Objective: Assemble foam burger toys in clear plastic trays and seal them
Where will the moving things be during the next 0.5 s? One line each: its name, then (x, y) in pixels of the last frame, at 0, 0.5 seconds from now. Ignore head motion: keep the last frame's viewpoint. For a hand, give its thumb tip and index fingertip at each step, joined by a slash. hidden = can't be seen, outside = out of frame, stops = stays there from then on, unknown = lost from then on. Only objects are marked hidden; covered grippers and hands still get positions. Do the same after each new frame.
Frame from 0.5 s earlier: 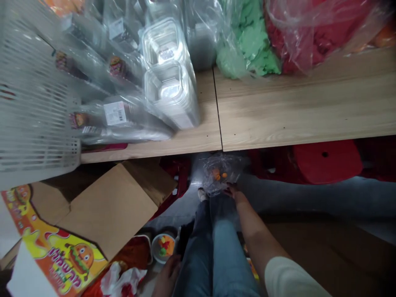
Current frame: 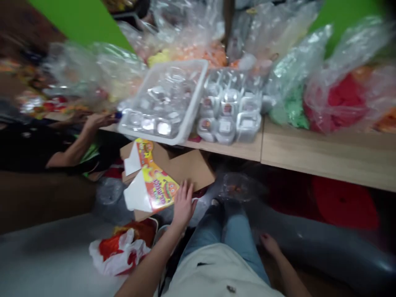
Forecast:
left hand: (196, 198)/(194, 185) (174, 206)/(177, 194)
right hand: (258, 231)/(261, 236) (260, 224)/(263, 226)

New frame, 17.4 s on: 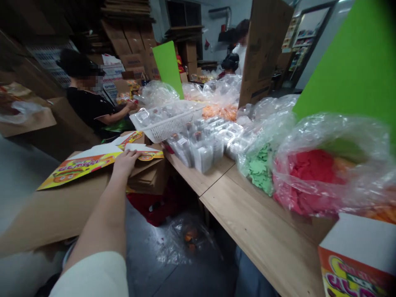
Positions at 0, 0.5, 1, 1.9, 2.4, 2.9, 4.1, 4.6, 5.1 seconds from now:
flat printed burger carton: (80, 181) (176, 170) stops
left hand: (133, 161)/(139, 155) (210, 210)/(213, 193) unknown

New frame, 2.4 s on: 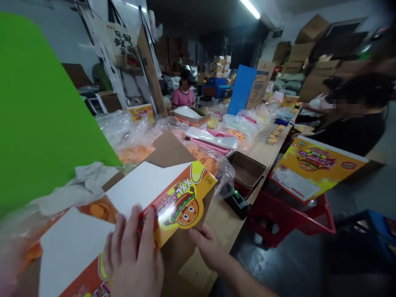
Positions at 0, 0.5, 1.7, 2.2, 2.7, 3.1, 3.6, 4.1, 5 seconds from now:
printed burger carton: (136, 231) (143, 238) outside hidden hidden outside hidden hidden outside
left hand: (152, 244)/(150, 212) (144, 259)/(146, 229) unknown
right hand: (189, 231)/(182, 223) (189, 244)/(185, 237) unknown

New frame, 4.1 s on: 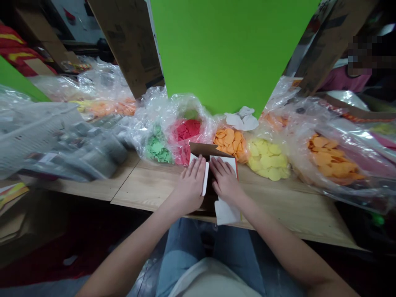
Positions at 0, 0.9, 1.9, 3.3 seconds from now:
left hand: (198, 189)/(206, 161) (213, 206)/(215, 191) (216, 217)/(218, 199) (218, 214)/(219, 202)
right hand: (217, 179)/(211, 161) (226, 174)/(224, 164) (222, 202)/(219, 198) (214, 148)/(212, 150)

